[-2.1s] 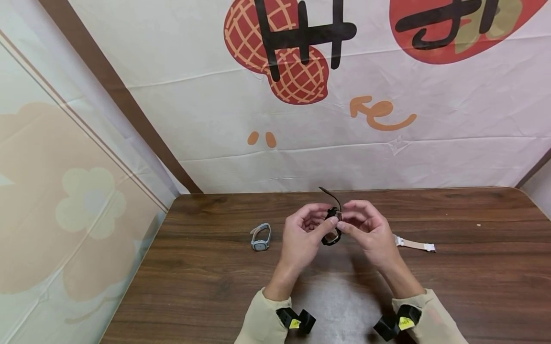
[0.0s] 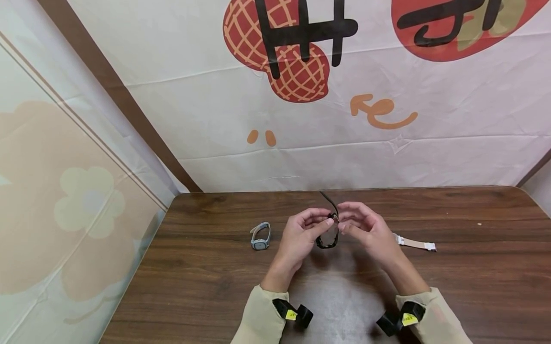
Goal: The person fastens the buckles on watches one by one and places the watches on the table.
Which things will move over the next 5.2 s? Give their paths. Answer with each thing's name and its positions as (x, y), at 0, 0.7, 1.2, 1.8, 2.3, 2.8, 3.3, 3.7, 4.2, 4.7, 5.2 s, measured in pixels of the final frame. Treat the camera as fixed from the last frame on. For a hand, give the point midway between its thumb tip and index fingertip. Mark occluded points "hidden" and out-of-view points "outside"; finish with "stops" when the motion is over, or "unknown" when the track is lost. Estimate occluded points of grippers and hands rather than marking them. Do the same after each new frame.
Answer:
left hand: (321, 217) (326, 225) (327, 226) (327, 227) (325, 224) (323, 222) (321, 221) stops

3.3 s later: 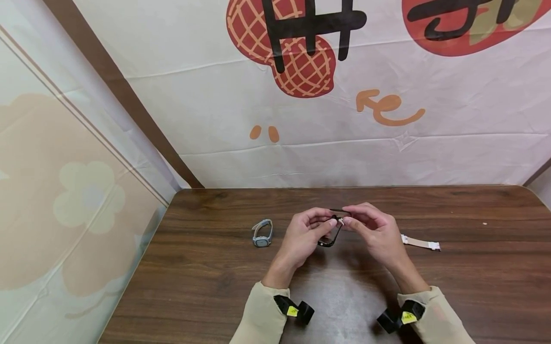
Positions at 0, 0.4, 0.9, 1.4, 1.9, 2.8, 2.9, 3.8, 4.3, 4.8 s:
left hand: (325, 219) (325, 219) (326, 219) (325, 218) (326, 216) (328, 215) (329, 215) (332, 221) (336, 226) (332, 221)

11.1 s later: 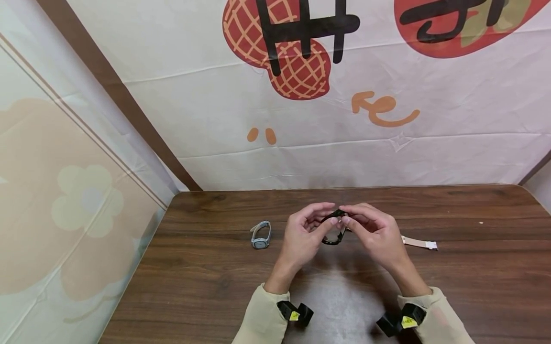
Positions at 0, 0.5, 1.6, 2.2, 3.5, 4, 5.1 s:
left hand: (325, 212) (323, 211) (322, 212) (320, 211) (313, 216) (313, 219) (307, 217)
right hand: (331, 215) (334, 213) (330, 214) (330, 215) (327, 216) (326, 218) (322, 222)

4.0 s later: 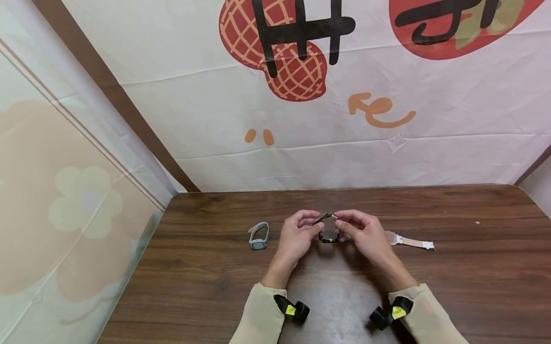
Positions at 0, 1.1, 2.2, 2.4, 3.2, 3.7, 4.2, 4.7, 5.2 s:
left hand: (311, 219) (305, 218) (303, 220) (302, 221) (302, 222) (300, 220) (313, 217) (322, 214) (326, 214)
right hand: (323, 219) (320, 222) (320, 224) (320, 224) (320, 227) (326, 224) (366, 220) (392, 222) (404, 236)

